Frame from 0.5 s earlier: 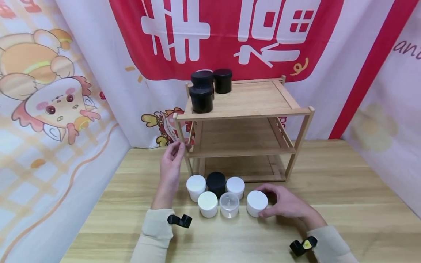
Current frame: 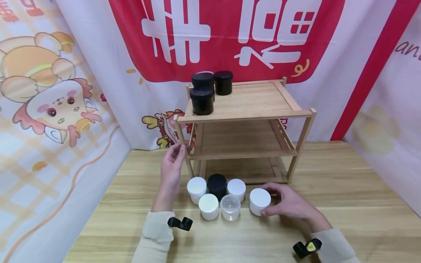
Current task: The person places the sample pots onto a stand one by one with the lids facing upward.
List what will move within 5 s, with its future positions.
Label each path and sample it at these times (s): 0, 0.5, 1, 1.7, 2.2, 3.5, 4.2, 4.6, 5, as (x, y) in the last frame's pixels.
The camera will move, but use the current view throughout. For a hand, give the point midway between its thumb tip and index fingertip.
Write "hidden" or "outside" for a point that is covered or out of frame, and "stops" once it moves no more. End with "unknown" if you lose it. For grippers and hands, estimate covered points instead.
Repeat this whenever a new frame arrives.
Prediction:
white sample pot: (260, 202) (260, 198) (260, 195) (259, 176) (261, 148) (254, 116) (246, 97) (238, 93) (233, 91)
right hand: (255, 200) (255, 197) (256, 193) (256, 173) (258, 145) (250, 110) (242, 92) (234, 87) (229, 86)

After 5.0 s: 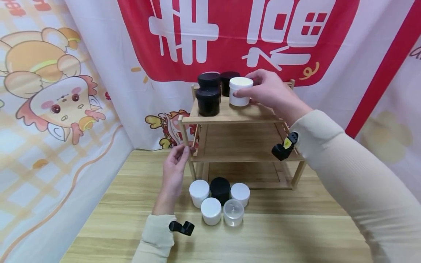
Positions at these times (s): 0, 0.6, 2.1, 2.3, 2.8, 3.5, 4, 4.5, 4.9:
white sample pot: (241, 91) (233, 92) stops
right hand: (236, 87) (231, 87) (232, 87) (236, 87) (257, 89) (284, 105) (286, 139) (279, 162) (274, 173)

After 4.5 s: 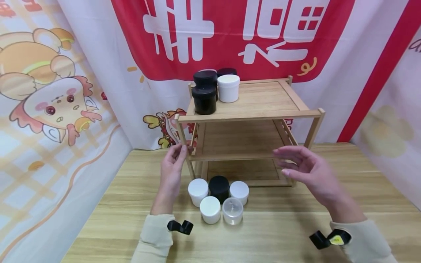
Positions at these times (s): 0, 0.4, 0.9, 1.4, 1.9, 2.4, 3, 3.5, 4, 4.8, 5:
white sample pot: (239, 191) (239, 191) (239, 191) (239, 191) (239, 191) (239, 191) (239, 191) (239, 191) (239, 191) (243, 188) (245, 185)
right hand: (276, 160) (271, 172) (268, 176) (259, 178) (252, 183) (247, 188) (246, 190) (241, 190) (238, 191) (243, 187) (245, 184)

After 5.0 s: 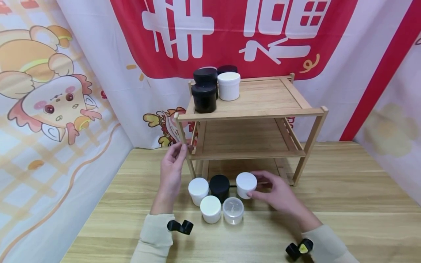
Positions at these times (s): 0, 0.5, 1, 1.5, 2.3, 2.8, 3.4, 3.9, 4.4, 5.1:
white sample pot: (246, 185) (249, 184) (252, 181) (256, 177) (262, 171) (266, 162) (267, 140) (261, 119) (258, 105) (251, 96)
right hand: (246, 184) (248, 182) (252, 179) (255, 173) (261, 167) (264, 158) (266, 134) (261, 111) (258, 95) (251, 90)

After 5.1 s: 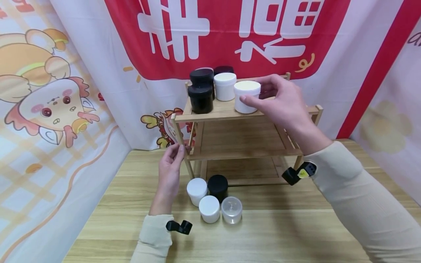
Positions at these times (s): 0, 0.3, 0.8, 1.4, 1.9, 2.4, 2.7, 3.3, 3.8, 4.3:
white sample pot: (247, 96) (246, 96) (244, 94) (240, 93) (239, 93) (236, 94) (230, 95) (226, 96) stops
right hand: (246, 90) (246, 89) (244, 90) (239, 91) (237, 91) (234, 92) (228, 92) (225, 93) (237, 88) (270, 107)

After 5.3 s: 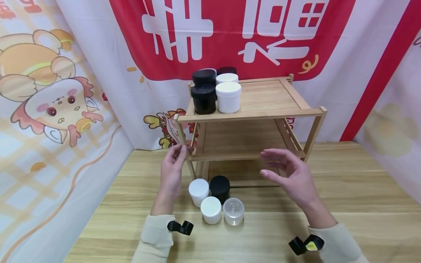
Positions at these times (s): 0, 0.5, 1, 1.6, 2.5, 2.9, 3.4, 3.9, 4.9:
clear sample pot: (234, 211) (234, 211) (234, 211) (234, 211) (234, 211) (234, 211) (234, 211) (234, 210) (239, 203)
right hand: (260, 162) (256, 167) (244, 173) (237, 182) (231, 198) (230, 203) (232, 207) (232, 207) (238, 200)

